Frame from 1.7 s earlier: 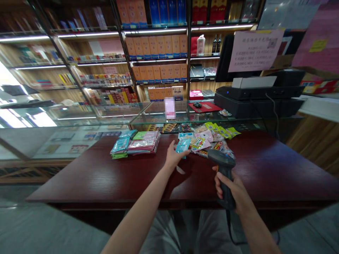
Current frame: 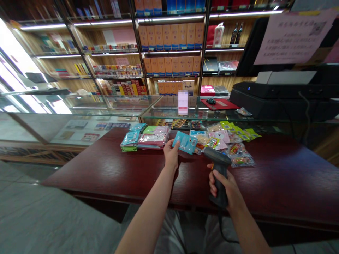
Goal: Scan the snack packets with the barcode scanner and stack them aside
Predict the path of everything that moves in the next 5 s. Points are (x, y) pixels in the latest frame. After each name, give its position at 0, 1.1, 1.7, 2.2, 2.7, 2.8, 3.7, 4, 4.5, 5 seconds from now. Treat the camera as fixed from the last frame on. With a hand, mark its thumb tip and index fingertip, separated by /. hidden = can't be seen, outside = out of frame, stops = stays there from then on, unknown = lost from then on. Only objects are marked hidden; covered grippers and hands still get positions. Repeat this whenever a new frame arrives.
black handheld barcode scanner: (219, 173) (219, 176) (222, 175) (222, 175) (222, 176) (221, 176) (239, 172) (242, 171) (241, 173) (220, 176)
turquoise snack packet: (185, 143) (182, 147) (176, 144) (137, 138) (142, 141) stops
pink snack packet: (220, 145) (220, 145) (220, 145) (220, 145) (220, 145) (220, 145) (220, 145) (220, 141) (213, 132) (183, 145)
left hand: (180, 142)/(178, 141) (178, 140)/(173, 142) (166, 140)/(163, 143) (141, 136)/(135, 141) (141, 142)/(140, 147) (142, 142)/(140, 148) (203, 144)/(204, 140) (220, 149)/(218, 146) (207, 130)/(209, 134) (177, 139)/(177, 145)
right hand: (212, 170)/(210, 166) (210, 175)/(208, 170) (217, 170)/(211, 169) (216, 171)/(212, 170) (215, 171)/(211, 170) (216, 171)/(211, 170) (232, 167)/(228, 165) (237, 166)/(231, 165) (236, 168)/(230, 166) (214, 172)/(210, 168)

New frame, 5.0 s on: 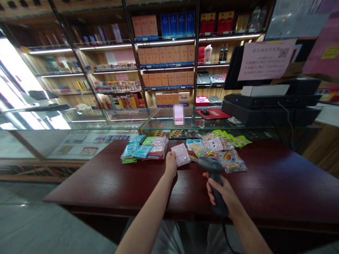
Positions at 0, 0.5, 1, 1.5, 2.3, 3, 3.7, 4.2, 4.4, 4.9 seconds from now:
black handheld barcode scanner: (215, 181) (206, 184) (215, 182) (217, 182) (216, 181) (217, 180) (226, 175) (227, 175) (227, 175) (218, 179)
pink snack packet: (181, 155) (180, 155) (181, 155) (170, 148) (158, 148) stops
pink snack packet: (213, 145) (213, 145) (213, 145) (213, 145) (213, 145) (213, 145) (215, 142) (210, 136) (204, 133) (180, 149)
left hand: (175, 149)/(175, 154) (177, 151)/(176, 153) (178, 151)/(176, 153) (166, 148)/(164, 146) (154, 154)/(153, 150) (172, 149)/(169, 143) (216, 149)/(211, 145) (212, 143)/(211, 144) (200, 134)/(202, 138) (181, 149)/(179, 149)
right hand: (208, 178)/(206, 175) (197, 183)/(200, 182) (208, 178)/(206, 177) (211, 178)/(207, 176) (210, 177)/(207, 177) (212, 176)/(209, 175) (222, 169)/(220, 169) (221, 169)/(220, 169) (221, 170)/(220, 169) (212, 175)/(211, 173)

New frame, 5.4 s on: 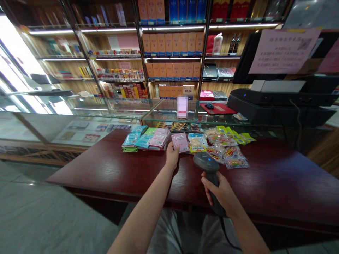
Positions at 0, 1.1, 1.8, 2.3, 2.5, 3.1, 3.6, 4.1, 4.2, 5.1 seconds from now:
black handheld barcode scanner: (211, 179) (213, 156) (214, 157) (213, 157) (214, 157) (219, 154) (221, 154) (222, 153) (222, 154) (211, 159)
pink snack packet: (180, 143) (179, 141) (147, 128) (150, 132) stops
blue and white snack packet: (196, 136) (196, 136) (196, 136) (196, 136) (196, 136) (198, 135) (200, 137) (200, 138) (200, 138) (184, 138)
left hand: (181, 145)/(178, 143) (178, 144)/(176, 142) (146, 129)/(145, 129) (146, 128)/(146, 128) (161, 127)/(163, 125) (199, 139)/(199, 139) (200, 142)/(199, 139) (199, 141)/(197, 136) (196, 140)/(196, 137) (181, 136)/(179, 136)
right hand: (201, 177)/(203, 176) (207, 156)/(205, 153) (208, 156)/(206, 154) (208, 155)/(206, 154) (209, 154)/(207, 153) (215, 151)/(213, 152) (217, 150)/(214, 150) (217, 150)/(214, 149) (217, 150)/(214, 150) (205, 159)/(205, 158)

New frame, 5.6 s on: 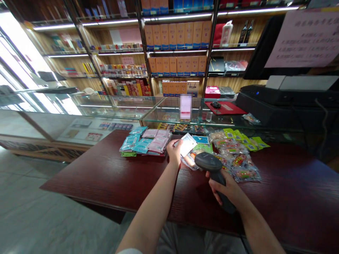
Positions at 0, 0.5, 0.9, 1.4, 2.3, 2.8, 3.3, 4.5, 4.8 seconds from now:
black handheld barcode scanner: (215, 176) (220, 173) (223, 173) (221, 174) (226, 169) (227, 168) (226, 168) (215, 177) (217, 178)
blue and white snack packet: (186, 144) (186, 144) (176, 137) (147, 131) stops
blue and white snack packet: (201, 140) (201, 140) (201, 140) (201, 140) (201, 140) (202, 139) (199, 131) (188, 143) (188, 143)
left hand: (182, 141)/(181, 141) (180, 140)/(179, 142) (166, 135)/(167, 136) (146, 131)/(143, 129) (183, 133)/(184, 131) (200, 144)/(199, 139) (193, 136)/(194, 138) (181, 145)/(181, 143) (181, 145)/(181, 143)
right hand: (207, 180)/(209, 176) (214, 173)/(212, 169) (217, 170)/(214, 169) (216, 171)/(214, 170) (221, 165)/(218, 166) (222, 163)/(217, 162) (222, 164)/(218, 164) (210, 181)/(208, 177) (211, 181)/(209, 176)

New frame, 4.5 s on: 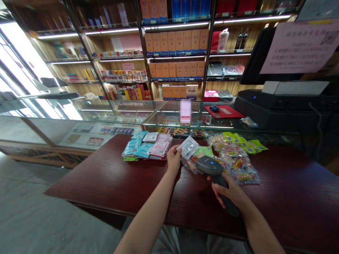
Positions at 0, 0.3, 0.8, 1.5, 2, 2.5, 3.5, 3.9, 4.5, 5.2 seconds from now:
black handheld barcode scanner: (216, 180) (218, 181) (225, 176) (224, 177) (224, 177) (231, 173) (229, 172) (229, 172) (220, 177) (222, 177)
blue and white snack packet: (189, 147) (189, 147) (186, 142) (149, 136) stops
light green snack packet: (204, 151) (204, 151) (204, 151) (204, 151) (204, 151) (204, 151) (199, 146) (194, 140) (186, 146) (186, 146)
left hand: (182, 148)/(182, 147) (182, 148)/(182, 147) (182, 147)/(179, 148) (145, 135)/(144, 136) (150, 137)/(147, 132) (187, 146)/(189, 141) (194, 152)/(189, 144) (191, 145)/(186, 138) (185, 143)/(181, 142) (184, 143)/(181, 143)
right hand: (211, 184)/(209, 180) (213, 184)/(210, 179) (220, 176)/(216, 172) (218, 177)/(216, 173) (219, 176)/(216, 172) (226, 170)/(221, 167) (225, 168)/(221, 166) (224, 169)/(220, 167) (215, 179)/(214, 173) (217, 177)/(215, 173)

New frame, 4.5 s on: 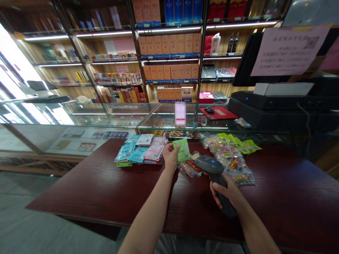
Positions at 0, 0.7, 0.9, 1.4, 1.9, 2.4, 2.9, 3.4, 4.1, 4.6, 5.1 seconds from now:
black handheld barcode scanner: (216, 181) (218, 180) (222, 179) (223, 179) (222, 180) (222, 180) (222, 178) (220, 179) (232, 158) (233, 161) (232, 162)
light green snack packet: (182, 150) (181, 149) (182, 150) (162, 140) (139, 137) (144, 139) stops
clear snack packet with yellow label: (197, 157) (197, 157) (197, 157) (197, 157) (197, 157) (197, 157) (197, 157) (197, 157) (206, 165) (205, 157) (197, 153)
left hand: (180, 146)/(176, 146) (179, 146)/(176, 146) (180, 146)/(178, 146) (157, 136)/(156, 137) (138, 137)/(134, 135) (144, 139)/(142, 137) (152, 141)/(148, 137) (179, 154)/(181, 148) (205, 171)/(204, 160) (202, 154)/(197, 148) unknown
right hand: (211, 183)/(210, 176) (213, 181)/(211, 176) (216, 179)/(214, 175) (218, 179)/(215, 175) (217, 179)/(215, 177) (217, 178)/(215, 176) (217, 176)/(215, 173) (215, 176)/(214, 174) (227, 155)/(223, 154) (230, 156)/(224, 157) (229, 157)/(223, 158)

